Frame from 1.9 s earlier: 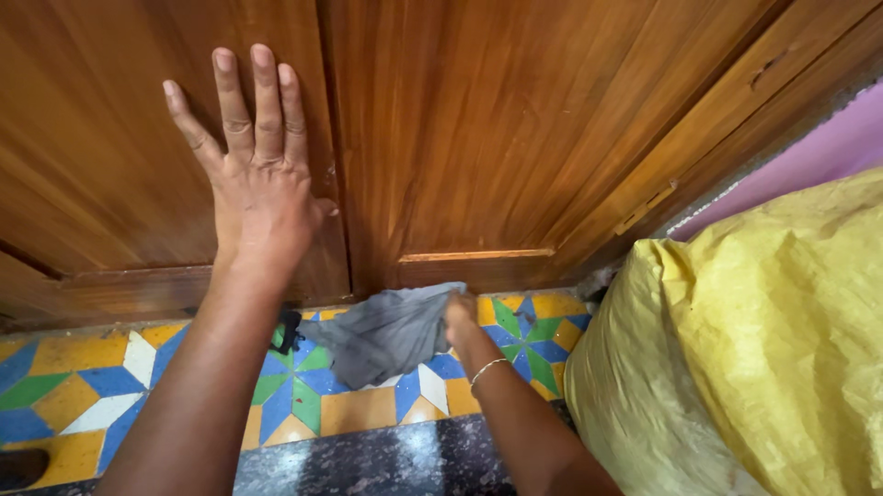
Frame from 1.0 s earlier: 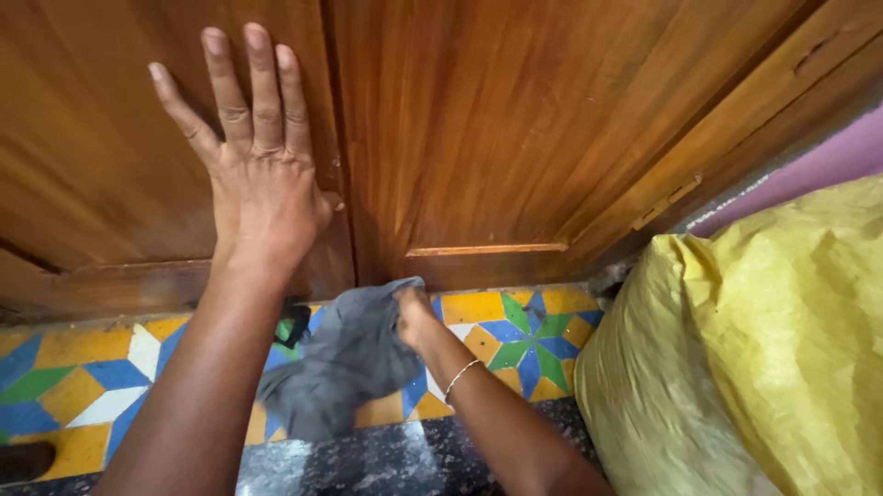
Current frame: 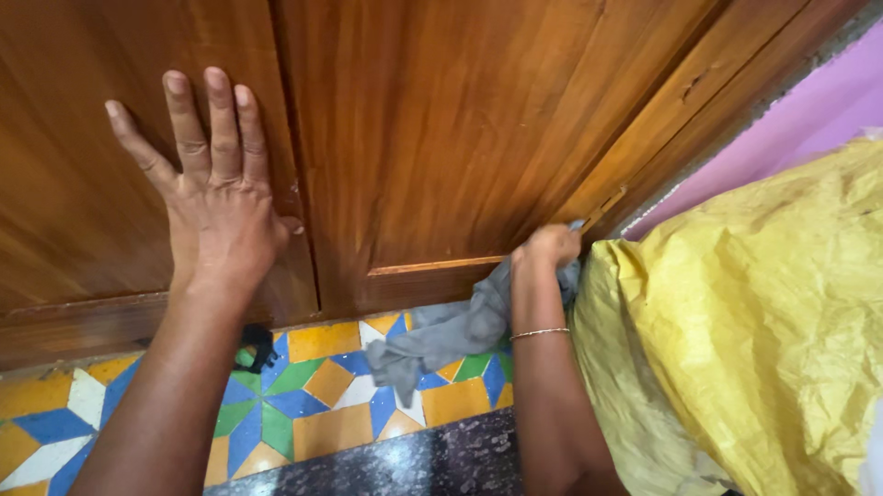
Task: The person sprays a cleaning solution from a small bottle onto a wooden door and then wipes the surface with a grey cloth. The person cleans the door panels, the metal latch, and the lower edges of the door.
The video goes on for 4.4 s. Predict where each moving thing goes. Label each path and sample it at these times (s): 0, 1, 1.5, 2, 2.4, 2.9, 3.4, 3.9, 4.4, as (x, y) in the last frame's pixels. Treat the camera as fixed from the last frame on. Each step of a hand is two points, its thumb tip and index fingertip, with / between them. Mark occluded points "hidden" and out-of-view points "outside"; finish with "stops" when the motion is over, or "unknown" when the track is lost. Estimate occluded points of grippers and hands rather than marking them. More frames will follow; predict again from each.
grey cloth: (466, 324) (474, 317) (591, 188) (537, 229) (514, 251) (497, 264) (472, 303) (461, 306) (601, 170)
left hand: (301, 226)/(242, 104) (299, 223)/(232, 104) (304, 223)/(228, 99) (301, 223)/(208, 95) (296, 228)/(204, 95) (300, 226)/(202, 95) (306, 217)/(212, 102) (303, 218)/(214, 93) (305, 214)/(214, 94)
right hand: (562, 219)/(567, 213) (545, 248)/(551, 247) (717, 95)/(761, 76) (650, 171)/(671, 165) (614, 207)/(627, 203) (587, 227)/(596, 227) (542, 267)/(538, 271) (535, 258)/(532, 252) (683, 83)/(725, 54)

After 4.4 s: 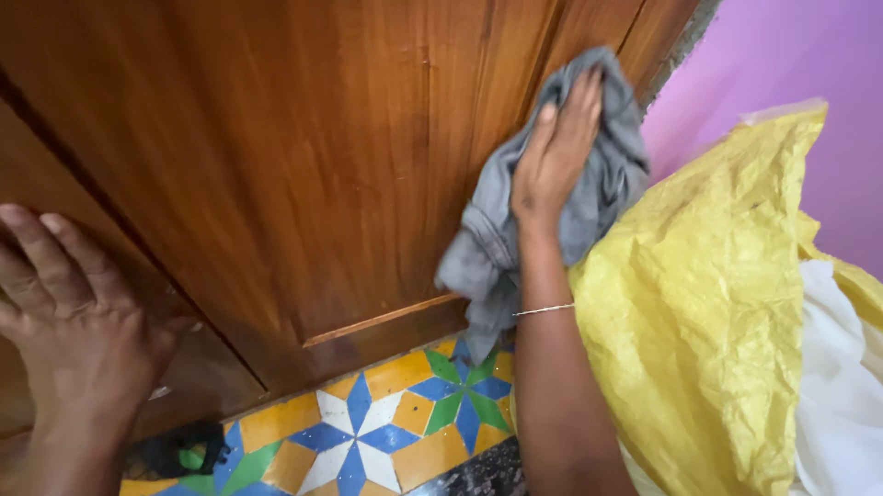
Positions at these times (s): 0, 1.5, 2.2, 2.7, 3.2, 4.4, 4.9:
grey cloth: (504, 207) (553, 248) (515, 299) (436, 222) (429, 295) (442, 346) (424, 369)
left hand: (200, 312)/(50, 221) (208, 305)/(61, 235) (202, 319)/(59, 226) (202, 314)/(55, 223) (212, 310)/(61, 223) (216, 310)/(60, 228) (220, 312)/(78, 225)
right hand: (556, 112)/(590, 78) (555, 169)/(580, 152) (522, 244)/(536, 235) (518, 120)/(549, 81) (497, 228)/(526, 209) (522, 259)/(539, 254) (499, 288)/(486, 280)

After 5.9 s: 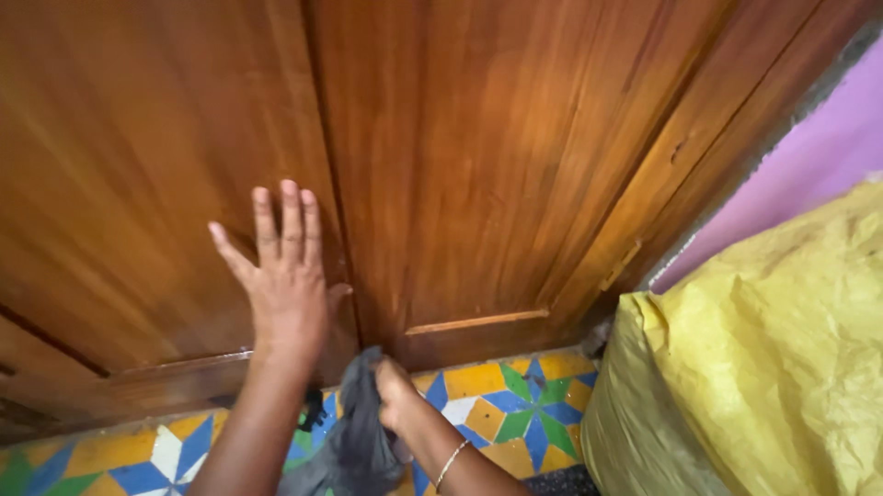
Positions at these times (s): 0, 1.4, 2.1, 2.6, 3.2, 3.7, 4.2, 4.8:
grey cloth: (356, 434) outside outside outside outside outside outside outside
left hand: (345, 290)/(307, 192) (48, 169)/(99, 126) outside outside outside outside outside outside

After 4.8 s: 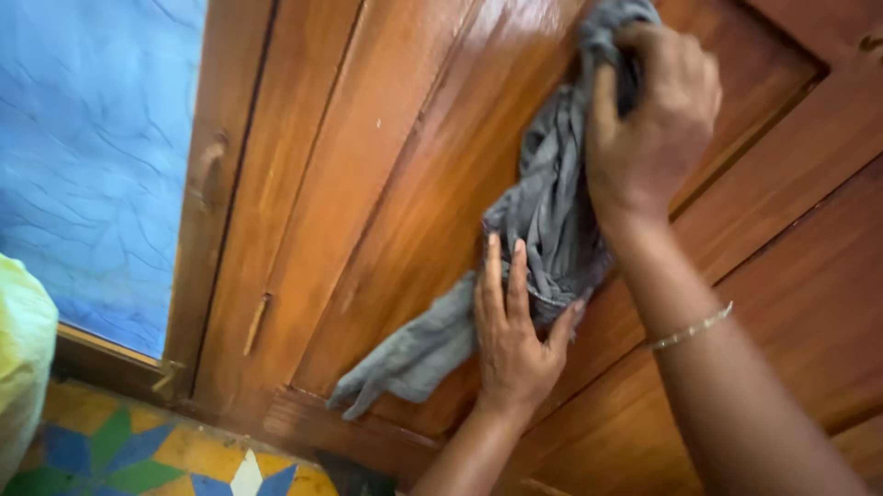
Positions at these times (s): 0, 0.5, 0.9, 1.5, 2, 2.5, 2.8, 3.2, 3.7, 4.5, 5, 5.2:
grey cloth: (545, 220) (463, 312) (450, 362) (566, 282) (526, 357) (659, 288) (623, 325) (569, 386) (519, 434) (495, 459) (525, 449) (505, 455)
left hand: (572, 297)/(509, 240) (364, 275)/(349, 255) (353, 251)/(338, 232) (391, 239)/(359, 204) (384, 246)/(356, 203) (385, 237)/(360, 202) (392, 241)/(358, 197) (388, 239)/(357, 192) (384, 238)/(362, 193) (498, 427)/(493, 389) (500, 449)/(485, 435) (482, 453)/(472, 435)
right hand: (605, 71)/(610, 48) (449, 201)/(459, 160) (409, 286)/(396, 246) (647, 189)/(678, 143) (577, 283)/(588, 249) (804, 210)/(817, 176) (713, 230)/(746, 194) (628, 327)/(660, 295) (553, 381)/(571, 352) (559, 382)/(551, 368) (605, 396)/(616, 405) (586, 417)/(596, 422)

